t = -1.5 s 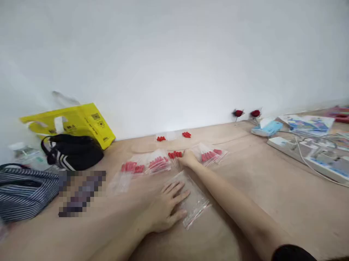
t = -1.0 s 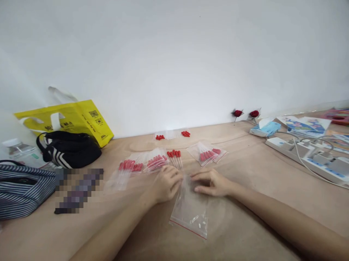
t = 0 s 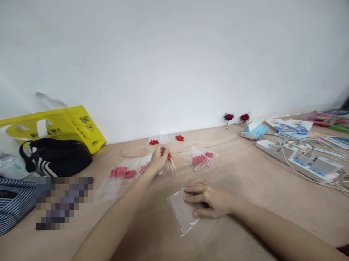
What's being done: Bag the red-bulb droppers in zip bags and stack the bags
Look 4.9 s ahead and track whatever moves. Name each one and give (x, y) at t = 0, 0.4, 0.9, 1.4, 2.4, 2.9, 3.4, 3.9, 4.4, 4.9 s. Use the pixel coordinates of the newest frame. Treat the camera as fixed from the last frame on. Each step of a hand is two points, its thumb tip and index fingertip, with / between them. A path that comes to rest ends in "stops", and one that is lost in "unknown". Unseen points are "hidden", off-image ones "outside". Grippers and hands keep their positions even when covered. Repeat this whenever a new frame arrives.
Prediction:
clear zip bag: (188, 209) (192, 196) (192, 196) (190, 196) (189, 197) (188, 193) (188, 194) (186, 200) stops
red-bulb dropper: (165, 158) (160, 192) (164, 191) (177, 194) (188, 194) stops
red-bulb dropper: (165, 165) (165, 165) (165, 165) (165, 165) (165, 165) (165, 165) (159, 175) (151, 186) (156, 191) (172, 193)
left hand: (168, 149)/(169, 151) (150, 182)/(148, 181) (153, 182)/(151, 182) (171, 197)/(168, 194) (178, 196)/(176, 183) (169, 170)/(170, 168) (175, 156)/(173, 156) (141, 178)/(135, 176) (144, 183)/(142, 181) (164, 197)/(160, 195)
right hand: (197, 221)/(185, 200) (197, 213)/(188, 190) (197, 213)/(188, 190) (194, 213)/(185, 187) (192, 210)/(185, 185) (197, 217)/(185, 196) (198, 218)/(186, 197) (198, 211)/(188, 189) stops

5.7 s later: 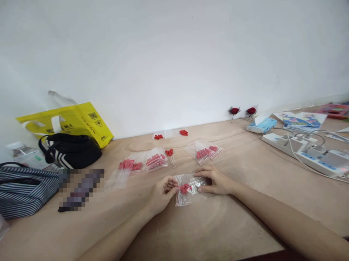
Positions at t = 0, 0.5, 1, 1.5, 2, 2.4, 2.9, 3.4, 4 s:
red-bulb dropper: (170, 158) (170, 158) (170, 158) (170, 156) (156, 178) (162, 182) (184, 191) (190, 187) hidden
left hand: (179, 188)/(177, 185) (183, 187)/(176, 182) (171, 155)/(170, 154) (175, 141)/(172, 144) (144, 168)/(143, 169) (152, 172)/(150, 173) (177, 196)/(176, 188) (182, 190)/(178, 184) (174, 152)/(171, 150)

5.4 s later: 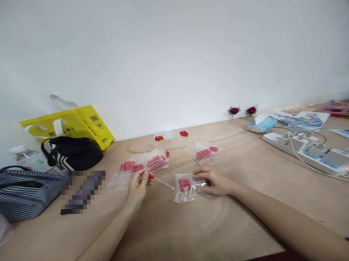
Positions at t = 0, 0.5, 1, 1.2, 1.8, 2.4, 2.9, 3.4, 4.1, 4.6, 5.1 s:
red-bulb dropper: (161, 181) (175, 190) (178, 190) (178, 190) (189, 191) hidden hidden hidden hidden hidden hidden
red-bulb dropper: (168, 159) (168, 159) (168, 159) (168, 159) (168, 159) (167, 158) (170, 149) (152, 182) (162, 190) (168, 197) (169, 199)
left hand: (150, 173)/(149, 172) (166, 187)/(163, 188) (170, 193)/(167, 191) (171, 195)/(169, 193) (181, 196)/(177, 193) (170, 154)/(170, 153) (168, 139)/(169, 140) (145, 171)/(145, 172) (155, 183)/(154, 185) (159, 196)/(155, 197) (160, 206)/(156, 205)
right hand: (199, 194)/(192, 179) (199, 194)/(192, 179) (201, 200)/(191, 177) (202, 202)/(191, 177) (198, 201)/(188, 179) (204, 200)/(193, 179) stops

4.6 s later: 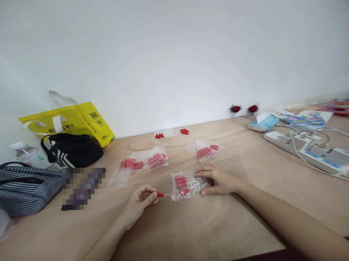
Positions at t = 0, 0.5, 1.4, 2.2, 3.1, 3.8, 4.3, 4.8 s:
red-bulb dropper: (168, 195) (169, 196) (184, 194) hidden hidden hidden hidden hidden
left hand: (159, 193)/(155, 194) (160, 203)/(156, 202) (174, 195)/(174, 195) (181, 204)/(181, 206) (182, 192)/(179, 198) (182, 192)/(180, 195) (177, 196)/(175, 192) (169, 195)/(170, 183)

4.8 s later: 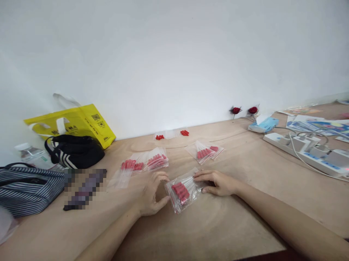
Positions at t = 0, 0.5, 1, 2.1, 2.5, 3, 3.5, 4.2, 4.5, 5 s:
clear zip bag: (185, 191) (186, 181) (183, 170) (181, 167) (180, 168) (181, 171) (181, 171) (179, 171) stops
left hand: (170, 195)/(170, 184) (178, 195)/(178, 189) (180, 187)/(183, 174) (174, 186)/(178, 180) (171, 183)/(176, 180) (173, 182)/(175, 182) (174, 179)/(176, 179) stops
right hand: (203, 194)/(193, 182) (196, 177)/(194, 172) (190, 182)/(184, 171) (200, 178)/(197, 174) (193, 175)/(195, 176) (195, 173)/(196, 175) (194, 173)/(197, 175) (179, 176)/(181, 177) (179, 175)/(182, 178) (189, 172)/(190, 173)

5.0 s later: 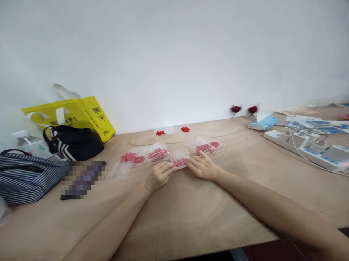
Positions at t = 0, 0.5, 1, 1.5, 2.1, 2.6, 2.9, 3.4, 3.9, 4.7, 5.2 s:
clear zip bag: (180, 159) (181, 158) (177, 149) stops
zip bag of red-bulb droppers: (140, 154) (140, 154) (140, 154) (140, 152) (185, 163) (184, 159) (183, 159) (182, 159) (183, 161) (185, 162) (194, 143)
left hand: (173, 170)/(177, 170) (175, 169)/(176, 163) (149, 160)/(152, 155) (146, 155)/(148, 156) (181, 175)/(182, 176) (176, 173)/(179, 173) (176, 173)/(179, 173) (177, 173)/(180, 172) (177, 174)/(180, 174) (179, 178)/(182, 174) (154, 160)/(157, 153)
right hand: (189, 164)/(191, 166) (192, 161)/(195, 164) (189, 155)/(191, 156) (197, 165)/(196, 166) (195, 172)/(193, 171) (198, 165)/(197, 168) (199, 164)/(199, 168) (184, 169)/(183, 170) (188, 170)/(188, 172) (196, 171)/(198, 172) (203, 144)/(206, 146)

